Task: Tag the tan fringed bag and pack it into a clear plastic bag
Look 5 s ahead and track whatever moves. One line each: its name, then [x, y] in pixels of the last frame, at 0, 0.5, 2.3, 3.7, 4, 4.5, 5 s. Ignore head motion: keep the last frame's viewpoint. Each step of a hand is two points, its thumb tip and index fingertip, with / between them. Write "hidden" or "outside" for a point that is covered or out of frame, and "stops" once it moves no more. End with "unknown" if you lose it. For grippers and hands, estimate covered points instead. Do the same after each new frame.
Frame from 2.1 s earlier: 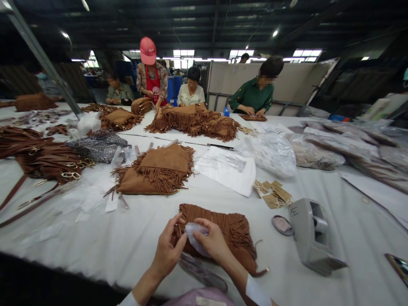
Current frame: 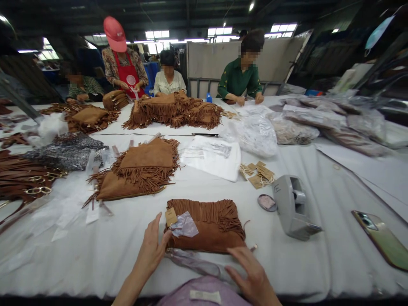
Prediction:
brown paper hang tag: [171, 217] [192, 238] hidden hidden hidden hidden hidden
left hand: [168, 230]/[162, 213] [190, 264]/[194, 233] [188, 186]/[190, 174] [196, 168]/[197, 158] [199, 170]/[197, 161] [194, 162]/[197, 165] [202, 164]/[199, 167]
right hand: [228, 264]/[226, 247] [221, 261]/[218, 257] [230, 171]/[228, 175] unknown

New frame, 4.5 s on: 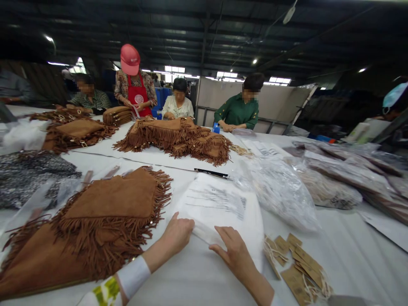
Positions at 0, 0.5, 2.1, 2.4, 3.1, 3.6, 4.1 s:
clear plastic bag: [218, 212] [217, 218] [205, 241] [202, 273] [199, 275] [196, 281] [196, 304]
left hand: [189, 227]/[192, 231] [201, 237]/[196, 239] [152, 243]/[149, 246] [152, 276]/[131, 284] outside outside outside
right hand: [214, 236]/[213, 228] [207, 241]/[208, 245] unknown

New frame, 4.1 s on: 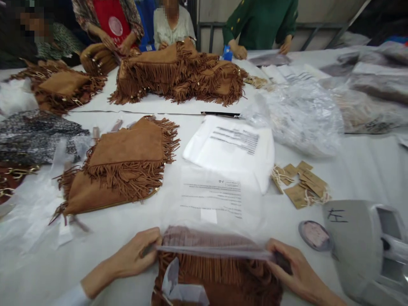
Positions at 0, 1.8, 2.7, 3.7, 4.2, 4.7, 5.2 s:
tan fringed bag: [217, 272] [217, 272] [222, 283] [224, 280] [223, 289] [216, 272] [212, 275]
clear plastic bag: [214, 212] [218, 254] [220, 261] [220, 273] [221, 276] [215, 256] [210, 257]
brown paper hang tag: hidden hidden hidden outside [179, 294] [186, 270] [186, 270]
left hand: [156, 250]/[156, 252] outside/[163, 301] [168, 290]/[174, 286] [166, 283]/[171, 286] [167, 282]/[170, 286] outside outside/[155, 291]
right hand: [265, 260]/[272, 264] outside outside outside outside outside/[190, 299] outside

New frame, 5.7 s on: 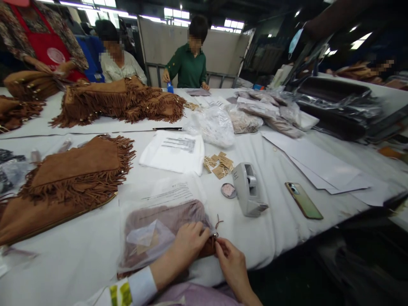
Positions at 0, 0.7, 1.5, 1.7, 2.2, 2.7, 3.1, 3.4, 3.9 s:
tan fringed bag: [166, 235] [169, 233] [170, 233] [170, 233] [171, 229] [171, 229] [173, 229] [172, 224] [161, 187]
clear plastic bag: [164, 224] [166, 221] [169, 222] [169, 222] [170, 220] [173, 216] [173, 218] [172, 214] [163, 191]
left hand: [205, 238]/[207, 234] [208, 235]/[211, 231] [219, 235]/[219, 241] [215, 245]/[217, 248] [125, 267]/[122, 244] [127, 270]/[127, 263] [122, 279]/[127, 263] [122, 268]/[124, 265] [124, 212]/[118, 222]
right hand: [215, 242]/[213, 240] [217, 232]/[214, 234] [216, 237]/[210, 239] [218, 232]/[218, 230] [218, 228]/[217, 227] [218, 225]/[220, 231] [219, 243]/[213, 235] [218, 233]/[213, 229] [199, 196]/[199, 198]

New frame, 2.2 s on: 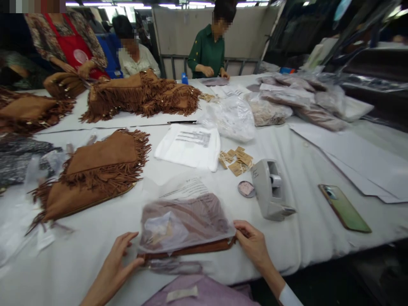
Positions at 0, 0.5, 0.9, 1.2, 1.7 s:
tan fringed bag: [185, 225] [185, 225] [188, 224] [186, 219] [176, 181]
clear plastic bag: [185, 214] [188, 211] [188, 213] [187, 209] [178, 185]
left hand: [143, 253]/[141, 232] [145, 255]/[145, 249] [141, 262]/[145, 249] [141, 252]/[142, 250] [142, 202]/[137, 211]
right hand: [235, 229]/[234, 227] [236, 226]/[238, 233] [235, 244]/[230, 235] [236, 235]/[230, 230] [215, 194]/[215, 195]

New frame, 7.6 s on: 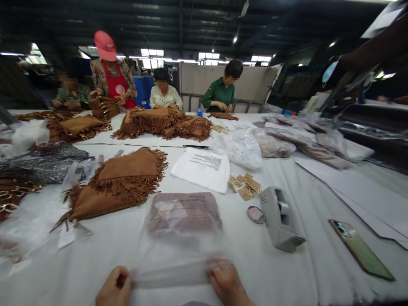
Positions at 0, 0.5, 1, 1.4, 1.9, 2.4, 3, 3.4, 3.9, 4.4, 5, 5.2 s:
tan fringed bag: [184, 213] [185, 214] [186, 212] [191, 217] [189, 218] [186, 217] [192, 218] [189, 221] stops
clear plastic bag: [180, 238] [185, 234] [187, 230] [191, 239] [192, 243] [190, 243] [191, 244] [189, 243] [188, 249] [187, 253] [186, 258] [188, 253]
left hand: [131, 273]/[126, 276] [194, 243]/[208, 220] [196, 226]/[207, 217] [138, 279]/[146, 275] [216, 215]/[216, 202] [217, 221]/[217, 206] [180, 242]/[177, 212] [134, 283]/[139, 273] [134, 285]/[128, 296] [127, 298]/[121, 305] [139, 260]/[148, 256] [139, 275]/[151, 260]
right hand: [211, 266]/[208, 265] [233, 248]/[225, 240] [234, 257]/[226, 246] [241, 266]/[235, 257] [238, 262]/[239, 266] [240, 280]/[246, 299] [236, 277]/[236, 262] [237, 280]/[233, 270] unknown

